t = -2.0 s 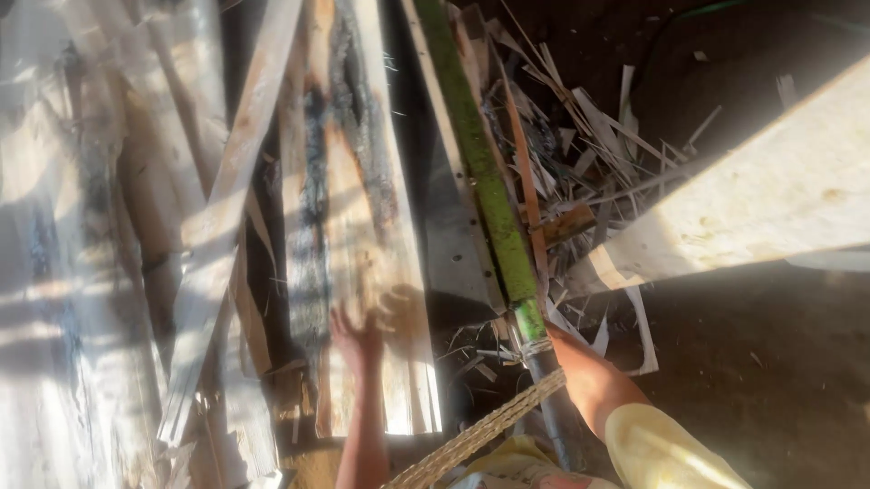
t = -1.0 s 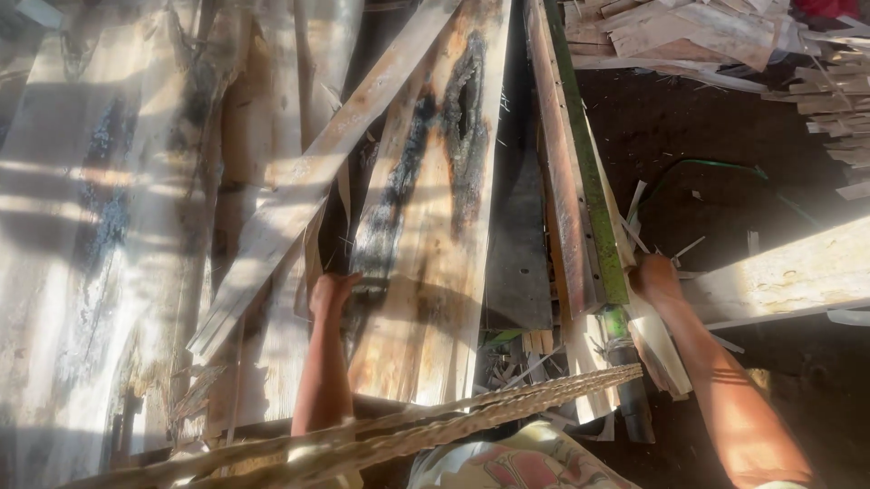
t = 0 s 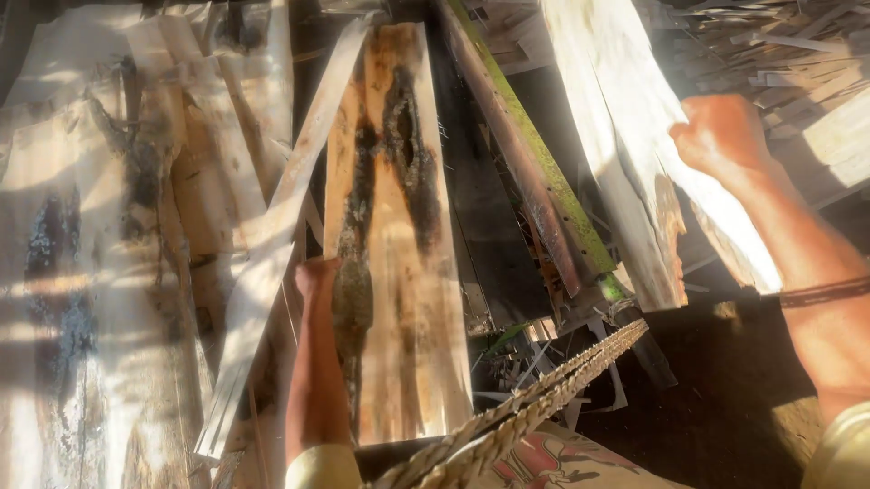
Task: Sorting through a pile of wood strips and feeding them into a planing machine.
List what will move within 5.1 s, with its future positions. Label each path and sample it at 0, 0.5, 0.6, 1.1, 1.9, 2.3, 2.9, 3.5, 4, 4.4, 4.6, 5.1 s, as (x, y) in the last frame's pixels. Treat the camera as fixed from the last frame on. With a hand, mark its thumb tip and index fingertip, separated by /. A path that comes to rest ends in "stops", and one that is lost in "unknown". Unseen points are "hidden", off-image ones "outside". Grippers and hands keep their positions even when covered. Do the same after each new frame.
forked wood veneer sheet: (632, 129) (489, 119) (408, 106) (401, 152) (412, 158) (436, 167) (437, 187) (441, 181) (456, 184) (480, 198) (481, 194) (496, 185)
wide wood sheets with black streaks: (391, 217) (327, 256) (312, 262) stops
long narrow wood strip: (283, 217) (252, 185) (252, 204) (290, 181) stops
left hand: (338, 260)/(325, 272) (244, 325)/(233, 318) (252, 322)/(222, 309) (336, 325)/(322, 321) (406, 306)/(393, 315) (410, 303)/(406, 306) (409, 361)/(404, 351) (416, 354)/(425, 338) (430, 316)/(421, 312) (435, 302)/(435, 308) (425, 262)/(429, 266) (442, 223)/(431, 212)
right hand: (675, 128)/(691, 131) (422, 43)/(420, 36) (329, 152)/(356, 150) (504, 157)/(483, 146) (533, 297)/(533, 284) (533, 289)/(536, 276) (517, 327)/(525, 317) (513, 316)/(516, 312) (534, 309)/(531, 309) (554, 299)/(551, 297) (562, 315)/(557, 312) (564, 309)/(566, 293)

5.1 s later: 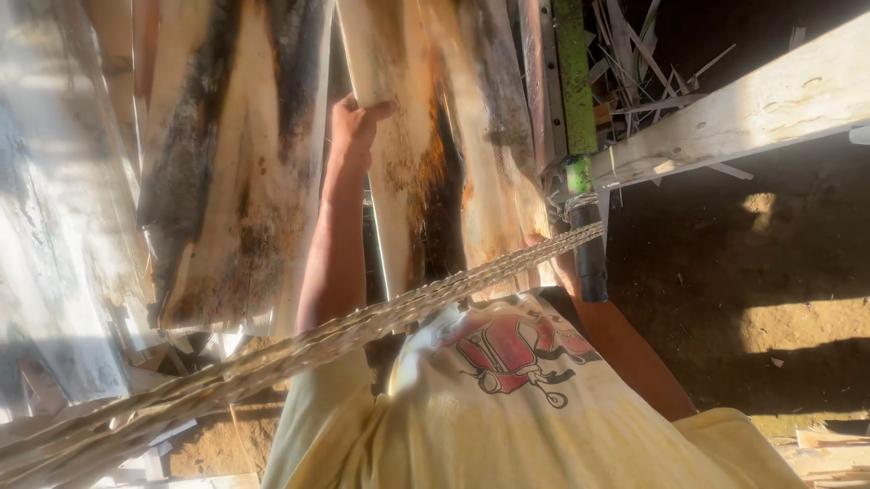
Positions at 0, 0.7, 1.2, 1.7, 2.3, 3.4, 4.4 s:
forked wood veneer sheet: (442, 75) (248, 94) (215, 164) (172, 195) (139, 220) (190, 236) (112, 287)
left hand: (393, 110)/(386, 91) (267, 147)/(256, 144) (314, 222)/(317, 218) (323, 229)/(314, 220) (323, 228)/(311, 224) (272, 216)/(279, 215) (247, 233)/(232, 226)
right hand: (533, 236)/(545, 217) (579, 198)/(565, 192) (480, 228)/(480, 194) (452, 222)/(452, 193) (388, 184)/(379, 177) (457, 171)/(487, 113) (471, 278)/(460, 259)

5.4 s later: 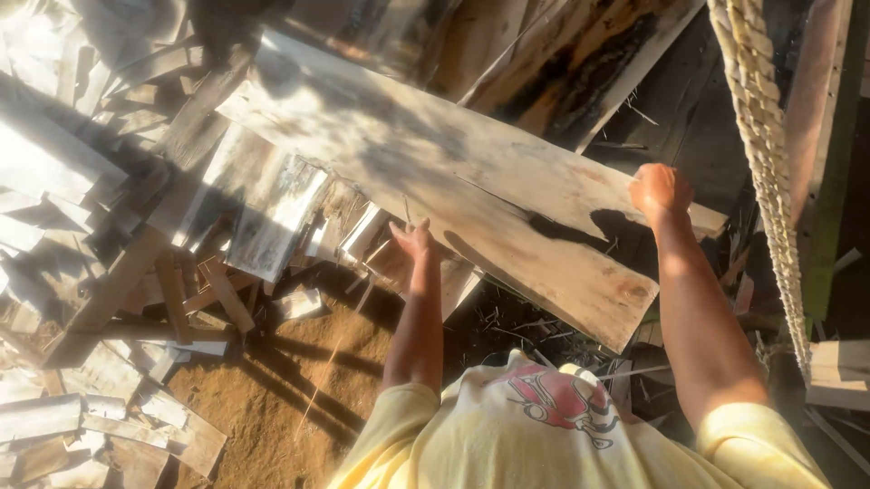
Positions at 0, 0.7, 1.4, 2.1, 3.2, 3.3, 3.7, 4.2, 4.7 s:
forked wood veneer sheet: (442, 177) (434, 154) (613, 120) (635, 160) (655, 188) (654, 187) (651, 193) (631, 214) (630, 208)
left hand: (427, 217)/(388, 218) (404, 166)/(388, 164) (596, 103)/(560, 66) (524, 282)/(524, 271) (539, 305)/(536, 300) (538, 304)/(536, 299) (536, 302)/(534, 298) (540, 274)/(538, 269) (535, 262)/(523, 258)
right hand: (632, 183)/(636, 177) (542, 321)/(536, 282) (631, 294)/(624, 283) (620, 328)/(638, 318) (641, 344)/(655, 339) (642, 345)/(653, 339) (640, 351)/(643, 339) (624, 356)/(641, 350) (632, 357)/(631, 344)

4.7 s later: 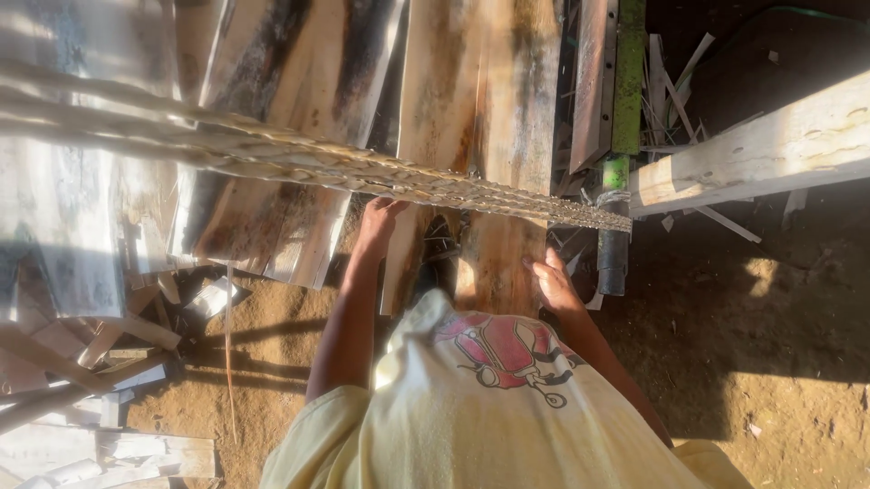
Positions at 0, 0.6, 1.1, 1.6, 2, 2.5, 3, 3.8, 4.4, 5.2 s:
forked wood veneer sheet: (478, 109) (483, 67) (474, 62) (477, 66) (463, 55) (479, 68) (455, 69) (448, 66) (445, 86) (458, 76)
left hand: (406, 202)/(399, 199) (416, 100)/(408, 94) (419, 75)/(413, 70) (414, 70)/(411, 66) (418, 55)/(414, 39) (447, 90)/(439, 59) (407, 144)/(406, 123) (476, 186)/(457, 152) (369, 236)/(358, 229) (441, 166)/(419, 140)
right hand: (527, 258)/(525, 245) (532, 285)/(546, 274) (529, 284)/(542, 277) (531, 283)/(543, 278) (521, 273)/(525, 262) (523, 277)/(526, 263) (516, 263)/(533, 235) (514, 224)/(498, 229) (491, 211)/(501, 204) (489, 227)/(491, 225)

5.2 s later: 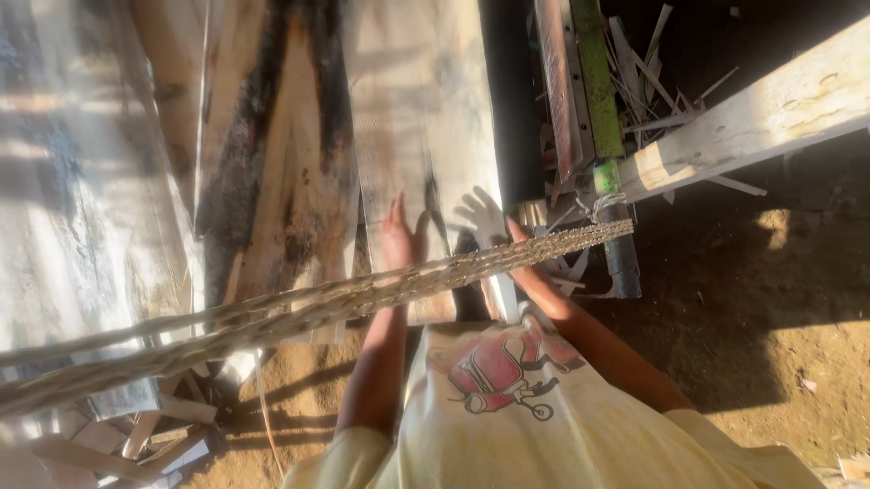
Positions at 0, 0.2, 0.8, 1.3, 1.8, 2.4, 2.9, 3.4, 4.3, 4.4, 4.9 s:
forked wood veneer sheet: (421, 115) (416, 95) (409, 79) (424, 101) (435, 103) (436, 98) (441, 85) (427, 72) (428, 93) (423, 88) (432, 59)
green cutter lever with blade: (593, 75) (593, 75) (593, 75) (593, 75) (593, 75) (593, 75) (556, 21) (545, 20) (530, 50) (533, 49) (552, 47)
left hand: (428, 211)/(399, 190) (475, 108)/(445, 90) (445, 62)/(435, 71) (443, 140)/(419, 117) (404, 302)/(412, 290) (401, 293)/(393, 270) (401, 254)/(390, 230) (411, 251)/(390, 218) (413, 231)/(392, 199) (408, 217)/(388, 184) (413, 175)/(391, 143)
right hand: (489, 254)/(490, 250) (490, 274)/(493, 262) (480, 300)/(484, 271) (507, 276)/(511, 264) (541, 262)/(538, 269) (541, 263)/(539, 264) (581, 279)/(589, 237) (585, 277)/(590, 232) (561, 274)/(576, 240) (570, 270)/(586, 236) (578, 262)/(600, 228)

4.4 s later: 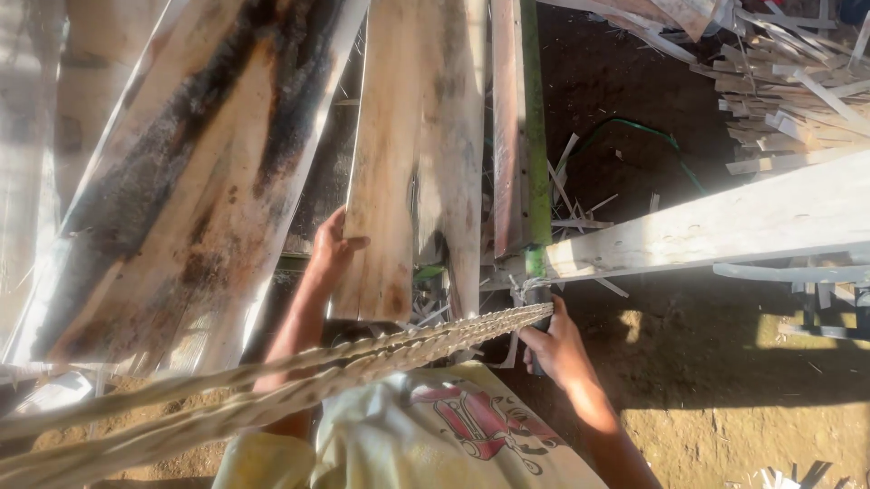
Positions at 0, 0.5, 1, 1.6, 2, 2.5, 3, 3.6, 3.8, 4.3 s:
forked wood veneer sheet: (419, 122) (429, 101) (418, 112) (401, 130) (402, 142) (406, 114) (398, 116) (410, 129) (402, 128) (424, 146)
green cutter lever with blade: (531, 122) (544, 127) (507, 143) (549, 146) (549, 124) stops
left hand: (368, 240)/(355, 201) (381, 201)/(365, 164) (368, 214)/(362, 182) (325, 276)/(298, 238) (464, 217)/(437, 185) (425, 163)/(422, 165) (391, 149)/(385, 147) (446, 193)/(425, 176) (338, 246)/(302, 234) (354, 230)/(358, 237)
right hand: (519, 328)/(537, 299) (528, 322)/(549, 295) (496, 322)/(505, 308) (544, 330)/(528, 320) (429, 334)/(437, 341) (431, 336)/(427, 332) (409, 349)/(401, 341) (415, 307)/(413, 304) (441, 299)/(442, 295) (484, 314)/(472, 313)

